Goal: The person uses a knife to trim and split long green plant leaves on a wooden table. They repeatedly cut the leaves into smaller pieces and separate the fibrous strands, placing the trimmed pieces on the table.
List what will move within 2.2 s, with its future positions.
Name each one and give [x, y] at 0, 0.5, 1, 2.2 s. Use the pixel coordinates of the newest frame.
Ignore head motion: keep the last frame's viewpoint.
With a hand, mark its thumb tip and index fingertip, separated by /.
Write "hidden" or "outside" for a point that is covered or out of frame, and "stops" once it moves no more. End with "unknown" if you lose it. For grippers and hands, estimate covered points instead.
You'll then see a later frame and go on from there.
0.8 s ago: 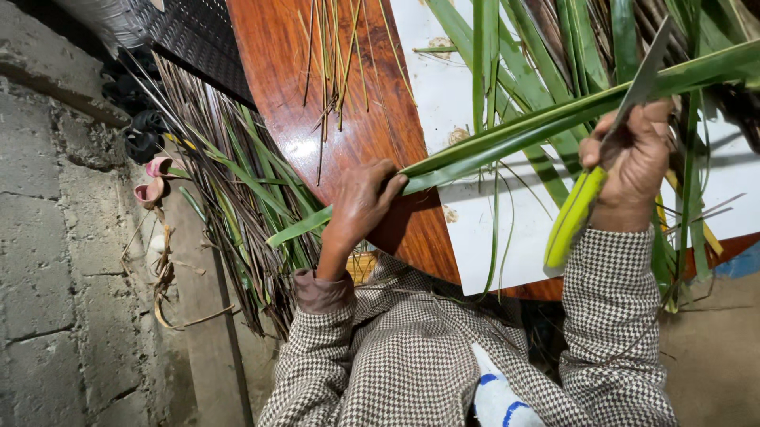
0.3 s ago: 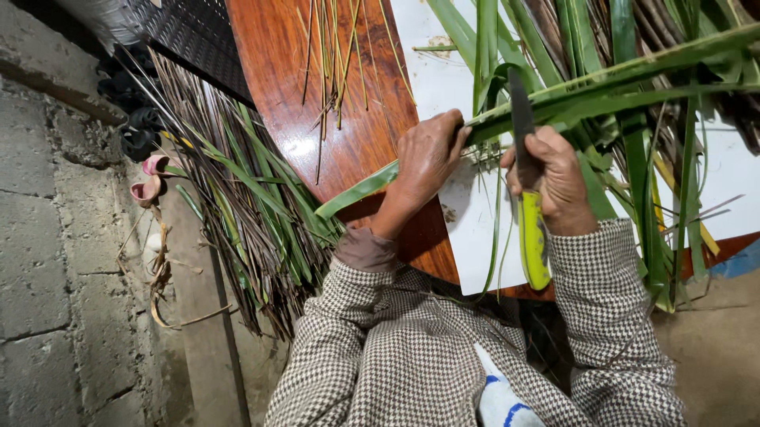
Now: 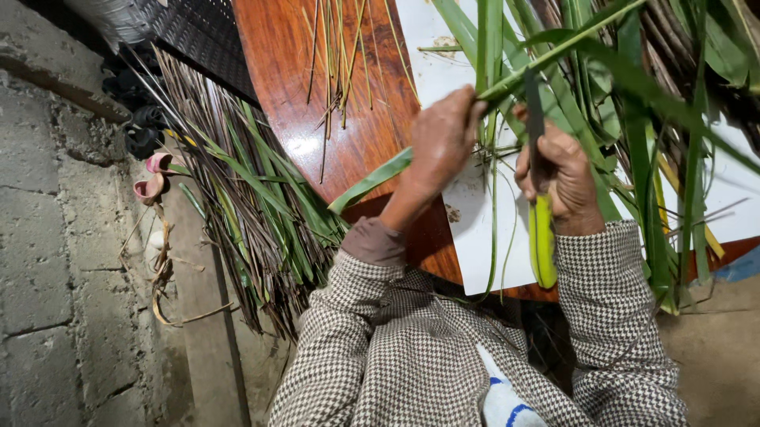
knife with yellow-green handle: [539, 180] [550, 177] [564, 167] [548, 182]
long green palm leaf: [534, 74] [579, 99] [553, 104] [563, 86]
left hand: [483, 107]/[477, 113] [538, 106]/[527, 113] [457, 126]/[449, 137] [459, 113]/[467, 108]
right hand: [538, 139]/[520, 127] [557, 133]/[556, 114] [580, 124]/[583, 101] [556, 138]/[551, 106]

